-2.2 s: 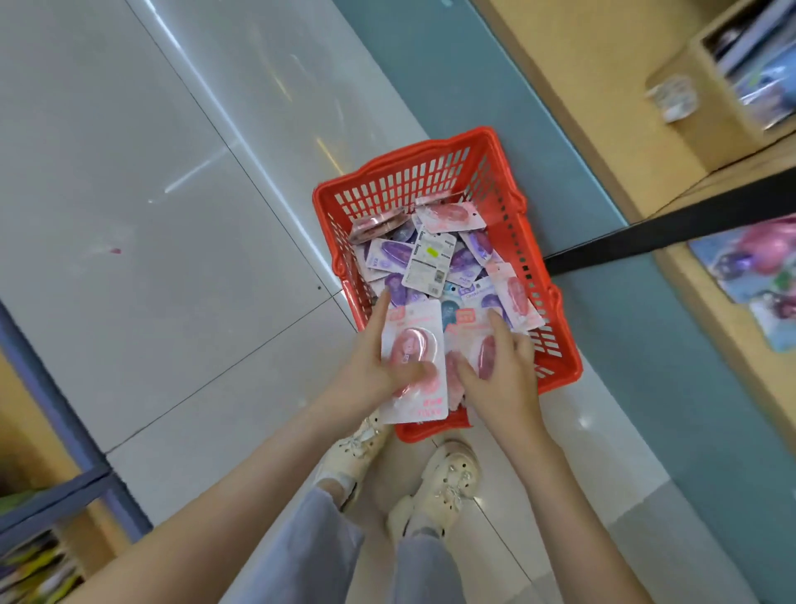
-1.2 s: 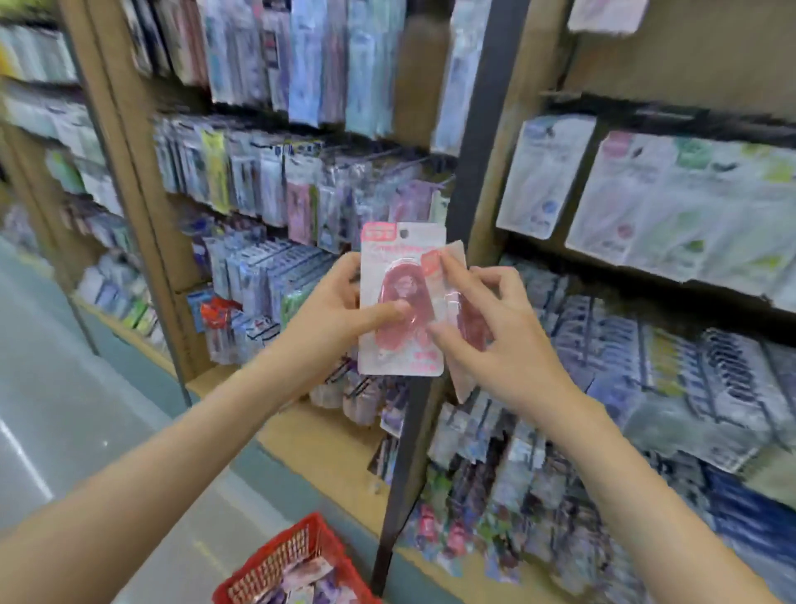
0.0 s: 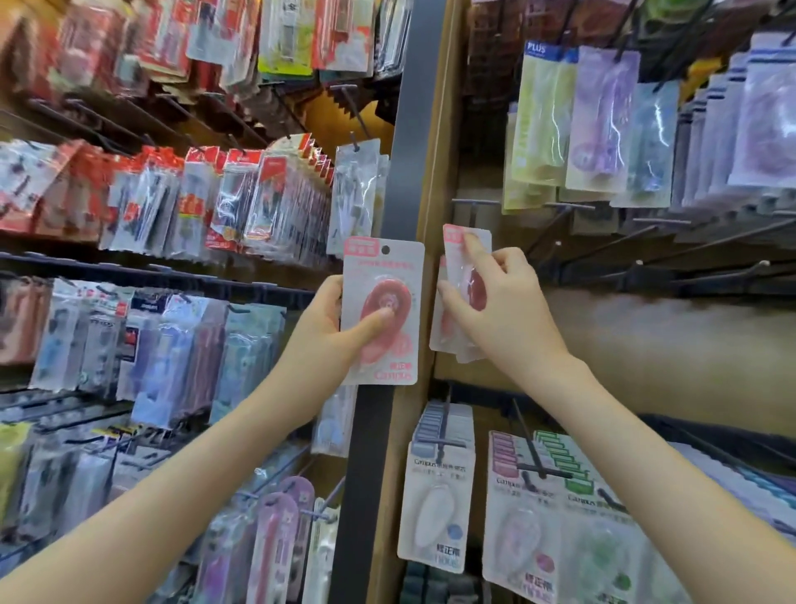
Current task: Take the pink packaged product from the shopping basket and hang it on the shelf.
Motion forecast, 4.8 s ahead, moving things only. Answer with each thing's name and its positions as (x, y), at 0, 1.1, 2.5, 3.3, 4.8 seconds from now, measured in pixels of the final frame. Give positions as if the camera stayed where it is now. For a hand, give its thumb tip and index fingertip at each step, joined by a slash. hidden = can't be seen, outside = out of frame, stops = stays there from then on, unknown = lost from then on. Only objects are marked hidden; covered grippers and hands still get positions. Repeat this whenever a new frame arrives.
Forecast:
pink correction tape pack: (382, 311) (384, 310) (471, 306) (465, 305) hidden
left hand: (390, 309)/(382, 282) (388, 307)/(380, 284) (435, 297)/(433, 243) (411, 320)/(418, 289) unknown
right hand: (444, 280)/(469, 224) (456, 276)/(469, 218) (468, 286)/(498, 233) (462, 294)/(481, 248) unknown

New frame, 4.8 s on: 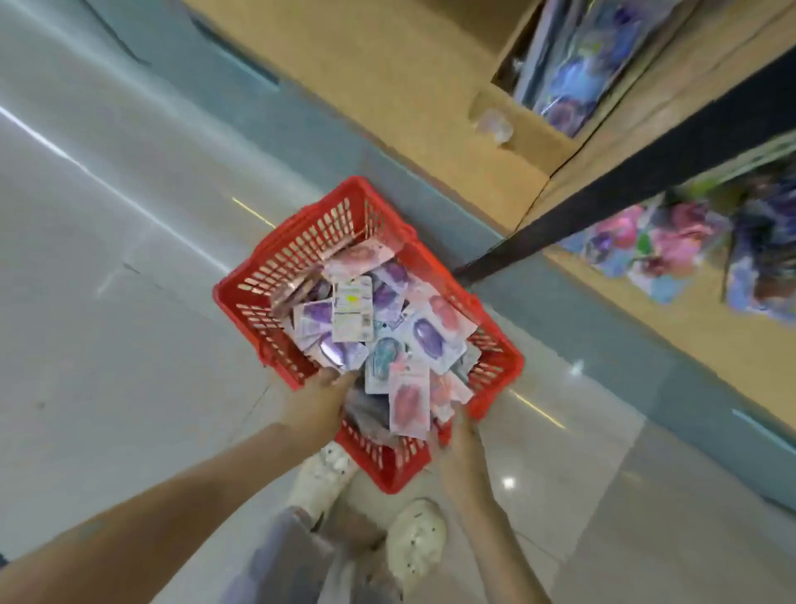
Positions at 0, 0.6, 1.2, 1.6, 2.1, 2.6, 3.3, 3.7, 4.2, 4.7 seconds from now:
pink correction tape pack: (409, 401) (417, 383) (366, 341) (354, 353) hidden hidden hidden hidden hidden hidden
pink correction tape pack: (444, 314) (444, 314) (438, 303) (428, 330) hidden hidden hidden hidden hidden hidden
left hand: (333, 406)/(355, 370) (404, 395)/(400, 377) (378, 331)/(368, 329) (365, 337)/(352, 337) unknown
right hand: (426, 431)/(436, 401) (408, 397)/(421, 372) (438, 315)/(451, 295) (416, 340)/(437, 330) unknown

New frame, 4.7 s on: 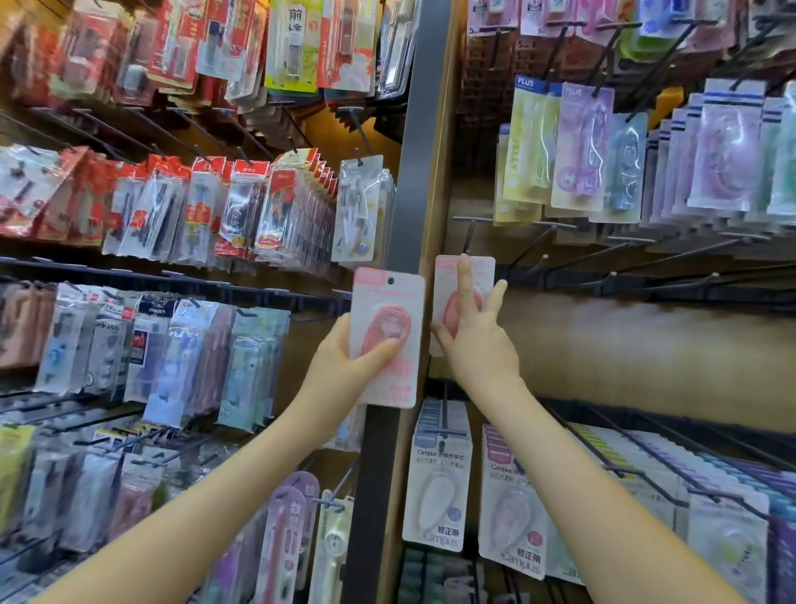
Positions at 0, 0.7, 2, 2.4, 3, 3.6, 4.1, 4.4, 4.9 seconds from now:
pink correction tape pack: (386, 338) (409, 316) (467, 311) (460, 312) hidden hidden hidden hidden hidden
left hand: (399, 341)/(390, 316) (418, 314)/(416, 293) (428, 339)/(412, 268) (427, 342)/(415, 271) outside unknown
right hand: (435, 319)/(464, 257) (427, 315)/(445, 268) (474, 291)/(491, 258) (463, 314)/(484, 273) outside outside unknown

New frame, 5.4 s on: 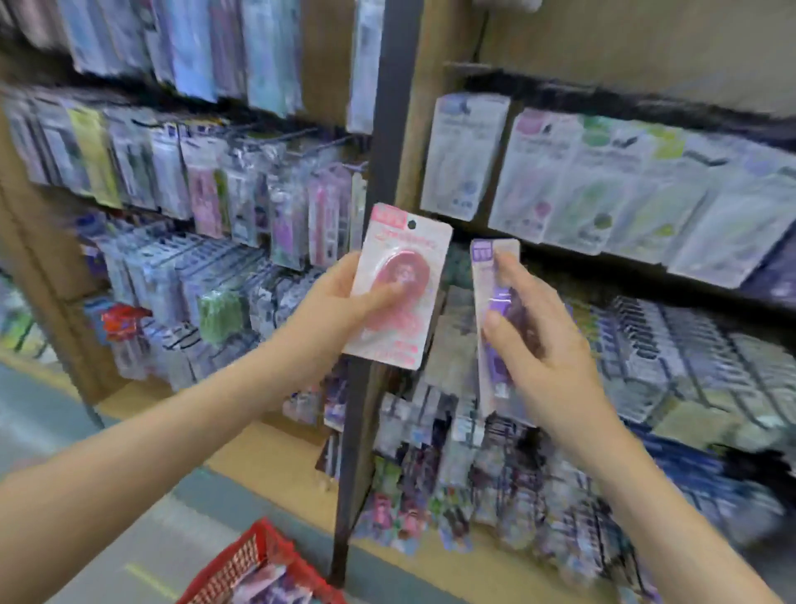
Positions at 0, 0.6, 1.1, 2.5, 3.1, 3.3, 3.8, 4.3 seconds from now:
pink correction tape pack: (398, 286) outside outside outside outside outside outside outside
purple correction tape pack: (500, 330) outside outside outside outside stops
left hand: (408, 292)/(403, 270) outside outside outside outside outside outside outside
right hand: (485, 312)/(492, 250) outside outside outside outside outside outside outside

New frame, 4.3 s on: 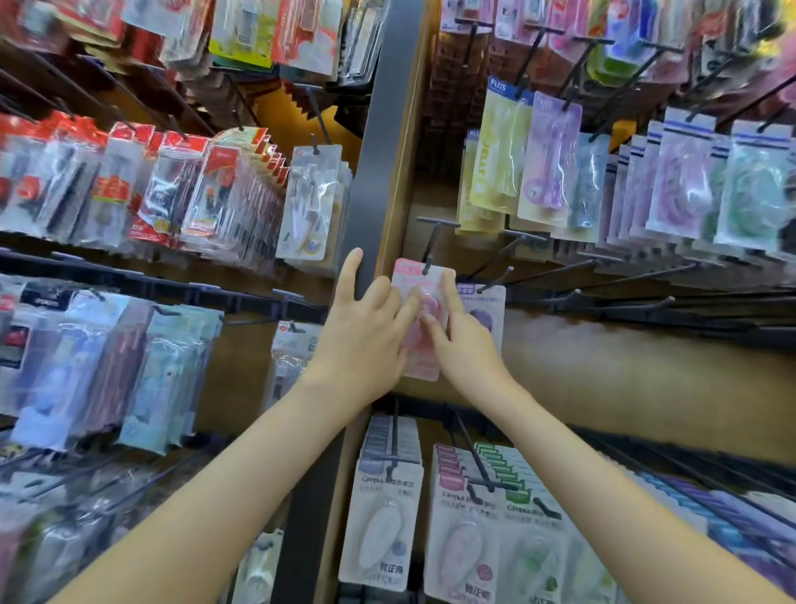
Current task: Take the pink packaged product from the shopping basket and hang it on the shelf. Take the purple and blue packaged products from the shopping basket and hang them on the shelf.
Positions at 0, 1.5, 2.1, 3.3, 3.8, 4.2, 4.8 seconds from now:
pink correction tape pack: (420, 318) hidden hidden hidden (443, 315) stops
purple correction tape pack: hidden hidden hidden outside (541, 478) (445, 340) (400, 331)
purple correction tape pack: hidden hidden hidden outside (653, 482) (546, 346) (516, 314)

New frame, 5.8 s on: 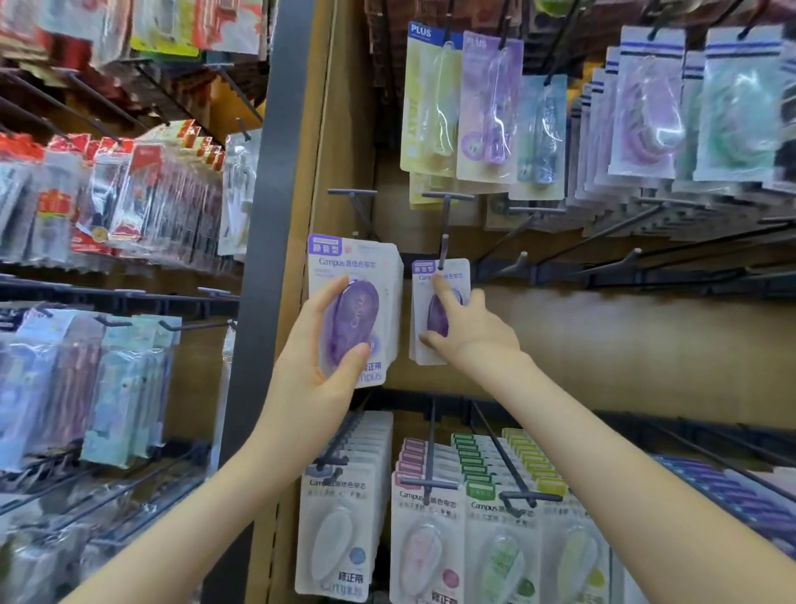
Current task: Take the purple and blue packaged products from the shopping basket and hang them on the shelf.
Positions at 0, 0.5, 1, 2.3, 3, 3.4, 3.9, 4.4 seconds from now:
purple correction tape pack: (347, 311) (434, 295) (450, 311) hidden hidden hidden hidden hidden
left hand: (372, 340)/(351, 272) (438, 340)/(395, 280) (414, 323)/(379, 261) outside unknown
right hand: (419, 324)/(435, 271) (432, 284)/(437, 259) (441, 286)/(449, 268) outside unknown

